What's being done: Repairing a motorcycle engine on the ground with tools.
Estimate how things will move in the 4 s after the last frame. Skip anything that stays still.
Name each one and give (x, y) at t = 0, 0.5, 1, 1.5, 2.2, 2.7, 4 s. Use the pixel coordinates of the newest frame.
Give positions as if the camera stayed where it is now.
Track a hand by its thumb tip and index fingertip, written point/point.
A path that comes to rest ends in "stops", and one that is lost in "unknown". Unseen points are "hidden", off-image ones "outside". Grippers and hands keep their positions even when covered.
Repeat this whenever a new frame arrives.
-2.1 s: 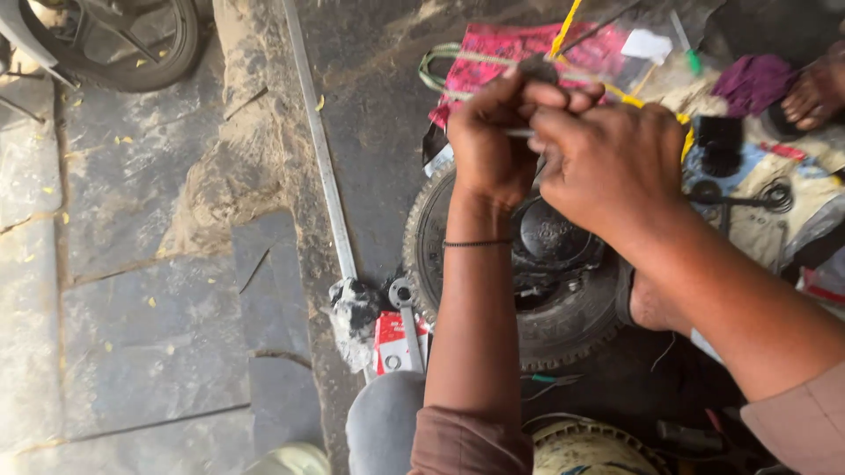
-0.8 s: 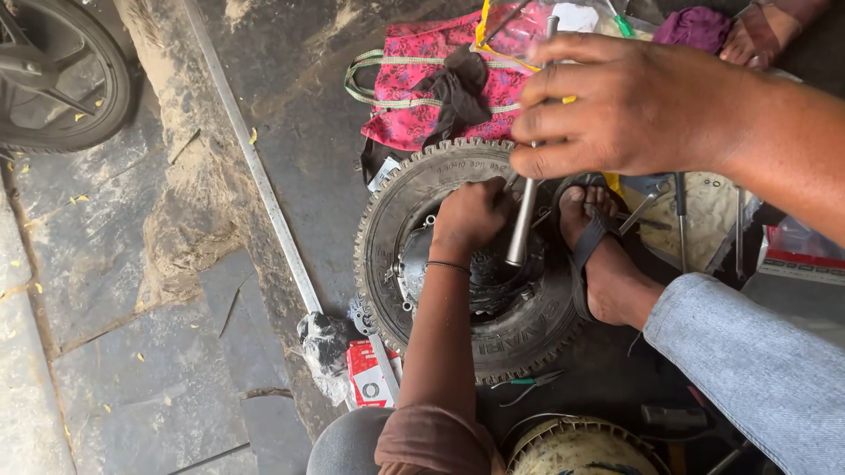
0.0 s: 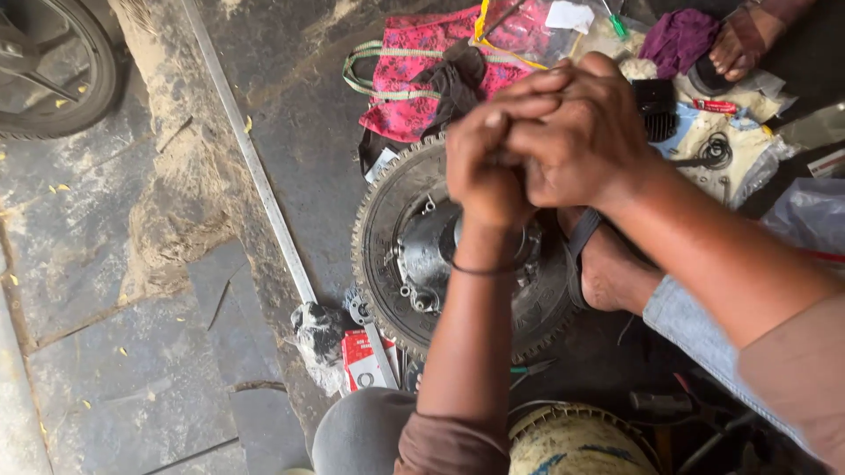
metal T-handle socket wrench: (522, 158) (559, 112) (586, 192) (588, 194) (573, 212) (568, 217) (651, 193)
left hand: (491, 128)/(549, 118) (547, 188)/(529, 150) (567, 220)/(564, 202) (565, 221)/(561, 208) (758, 275)/(591, 212) (699, 262)/(618, 188) (622, 216)/(613, 215)
right hand: (518, 150)/(516, 161) (593, 78)/(573, 71) (635, 188)/(603, 183) (650, 184)/(595, 184) (621, 212)/(611, 183) (634, 210)/(623, 191) (729, 190)/(694, 174)

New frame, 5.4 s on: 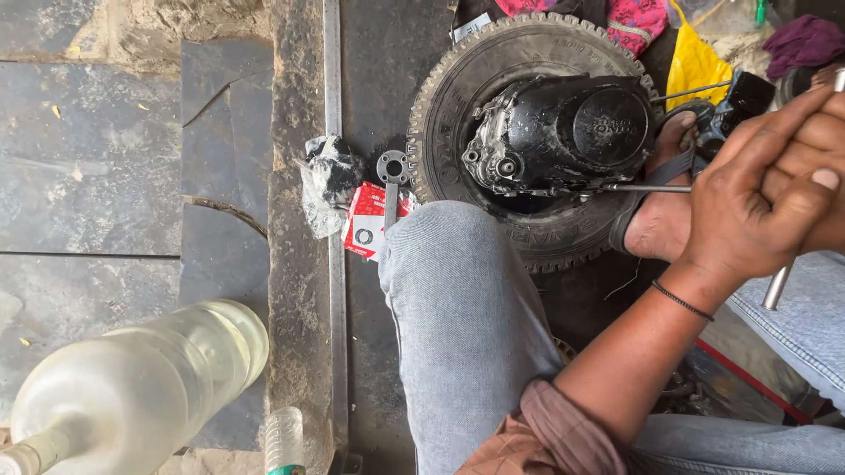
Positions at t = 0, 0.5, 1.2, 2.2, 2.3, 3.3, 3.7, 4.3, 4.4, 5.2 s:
metal T-handle socket wrench: (713, 189) (750, 172) (697, 187) (650, 186) (641, 186) (587, 173) (573, 178) (585, 185) (574, 183) (589, 195)
left hand: (819, 173)/(803, 120) (745, 156)/(740, 171) (655, 150)/(654, 182) (740, 135)/(713, 85) (692, 137)/(690, 103) (545, 144)/(566, 169) (581, 143)/(572, 112) (629, 219)/(595, 148) (608, 215)/(595, 144) (658, 191)/(612, 144)

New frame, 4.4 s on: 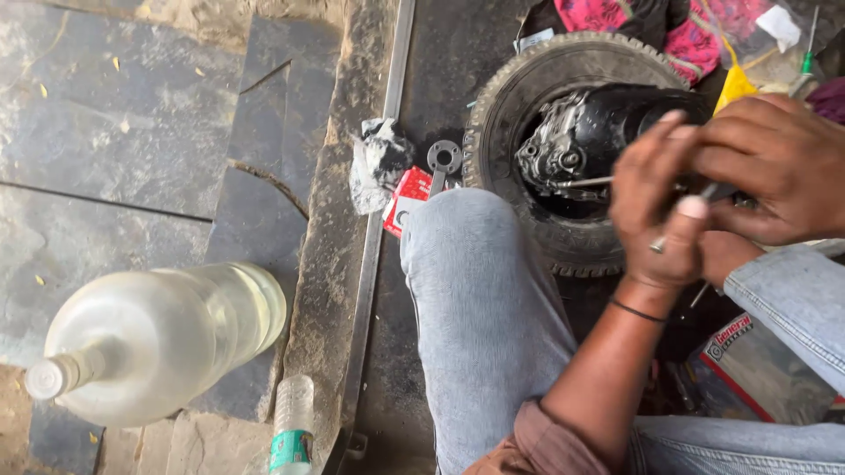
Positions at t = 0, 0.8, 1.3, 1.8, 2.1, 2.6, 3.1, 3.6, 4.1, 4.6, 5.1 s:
metal T-handle socket wrench: (654, 178) (659, 195) (673, 123) (650, 123) (644, 136) (636, 120) (647, 66) (619, 71) (612, 79) (616, 68) (693, 28)
left hand: (698, 202)/(688, 139) (739, 193)/(697, 146) (644, 120)/(628, 127) (678, 99)/(669, 57) (653, 102)/(709, 98) (621, 143)/(605, 122) (600, 116)/(591, 104) (587, 104)/(568, 114) (588, 104)/(567, 109) (579, 107)/(561, 110) outside
right hand: (697, 213)/(693, 164) (718, 190)/(700, 169) (758, 125)/(727, 115) (680, 133)/(673, 103) (663, 121)/(687, 115) (696, 119)/(657, 102) (739, 17)/(721, 7) (717, 3)/outside (713, 9)/(675, 13) (710, 20)/(678, 8) (688, 40)/(689, 23)

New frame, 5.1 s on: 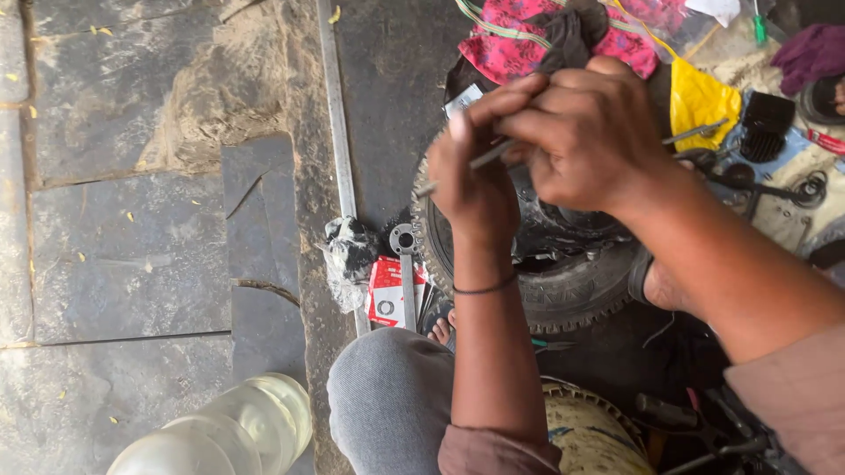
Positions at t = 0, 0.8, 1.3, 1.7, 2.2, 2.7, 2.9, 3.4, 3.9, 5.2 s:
metal T-handle socket wrench: (508, 148) (518, 120) (592, 140) (576, 144) (616, 141) (588, 113) (593, 119) (608, 143) (602, 150) (680, 130)
left hand: (473, 126)/(520, 97) (515, 159)/(509, 155) (566, 167)/(556, 161) (549, 170)/(541, 166) (603, 132)/(655, 86) (580, 168)/(560, 145) (565, 168)/(556, 161) (594, 159)/(570, 151) (574, 171)/(571, 160) (640, 174)/(637, 150)
right hand: (524, 142)/(515, 131) (574, 93)/(526, 87) (681, 101)/(639, 100) (655, 107)/(606, 106) (626, 147)/(615, 127) (647, 93)/(637, 95) (706, 63)/(653, 58) (704, 126)/(669, 116) (693, 129)/(657, 122) (764, 108)/(722, 88)

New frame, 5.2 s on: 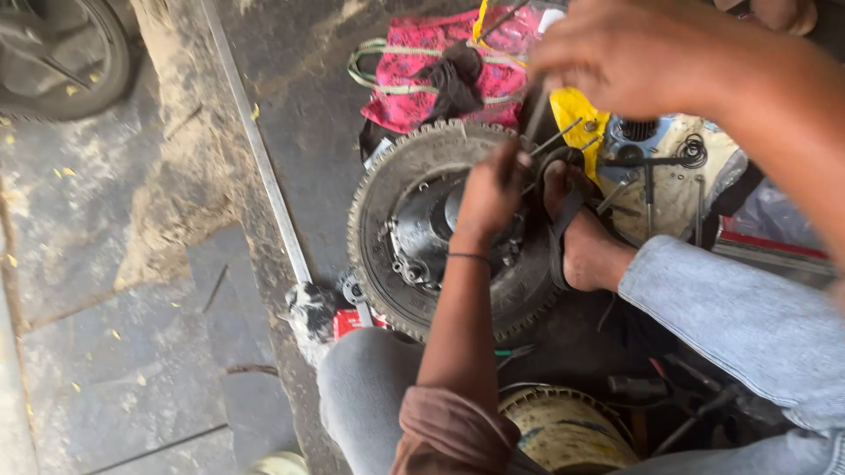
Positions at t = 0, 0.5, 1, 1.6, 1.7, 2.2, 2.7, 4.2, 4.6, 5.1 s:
metal T-handle socket wrench: (536, 116) (569, 153) (558, 153) (563, 145) (566, 138) (590, 148) (567, 209) (560, 195) (540, 205) (528, 215)
left hand: (530, 158)/(524, 141) (549, 190)/(547, 181) (561, 175)/(552, 119) (567, 103)/(602, 104) (572, 103)/(590, 125) (572, 204)/(561, 154) (559, 227)/(555, 215) (569, 229)/(557, 184) (548, 218)/(535, 214) (530, 214)/(516, 217)
right hand: (567, 84)/(538, 78) (632, 126)/(588, 123) (593, 150)/(557, 136) (602, 134)/(581, 136) (606, 130)/(584, 134) (633, 136)/(606, 122) (620, 207)/(572, 199) (604, 176)/(583, 182) (567, 195)/(548, 196) (578, 231)/(527, 218)

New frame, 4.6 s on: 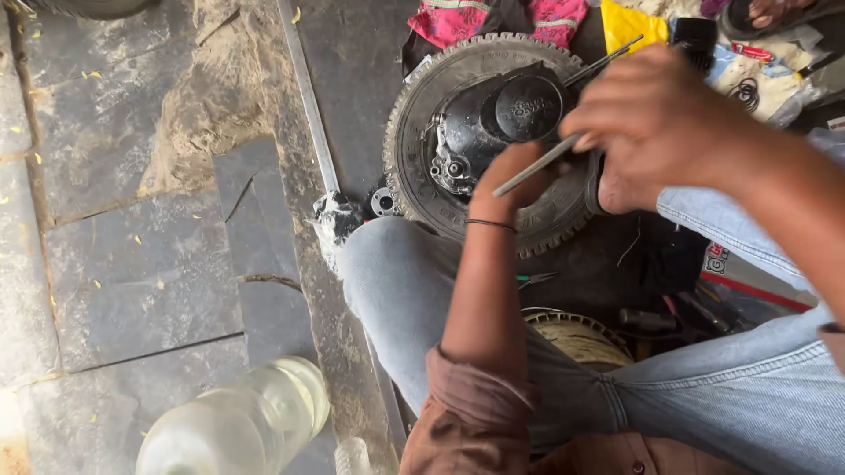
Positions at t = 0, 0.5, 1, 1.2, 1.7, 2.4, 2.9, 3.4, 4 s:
metal T-handle socket wrench: (565, 148) (551, 160) (551, 172) (548, 166) (547, 155) (509, 177) (489, 168) (484, 164) (500, 150)
left hand: (569, 169)/(556, 165) (550, 166)/(535, 170) (575, 155)/(580, 96) (554, 130)/(580, 94) (545, 173)/(539, 156) (504, 172)/(498, 165) (471, 168)/(485, 118) (506, 169)/(469, 119) (520, 155)/(513, 167)
right hand: (598, 129)/(579, 128) (604, 169)/(555, 149) (565, 164)/(564, 155) (554, 158)/(561, 150) (564, 133)/(538, 133) (527, 155)/(501, 161) (482, 177)/(488, 165) (500, 168)/(486, 163) (718, 27)/outside

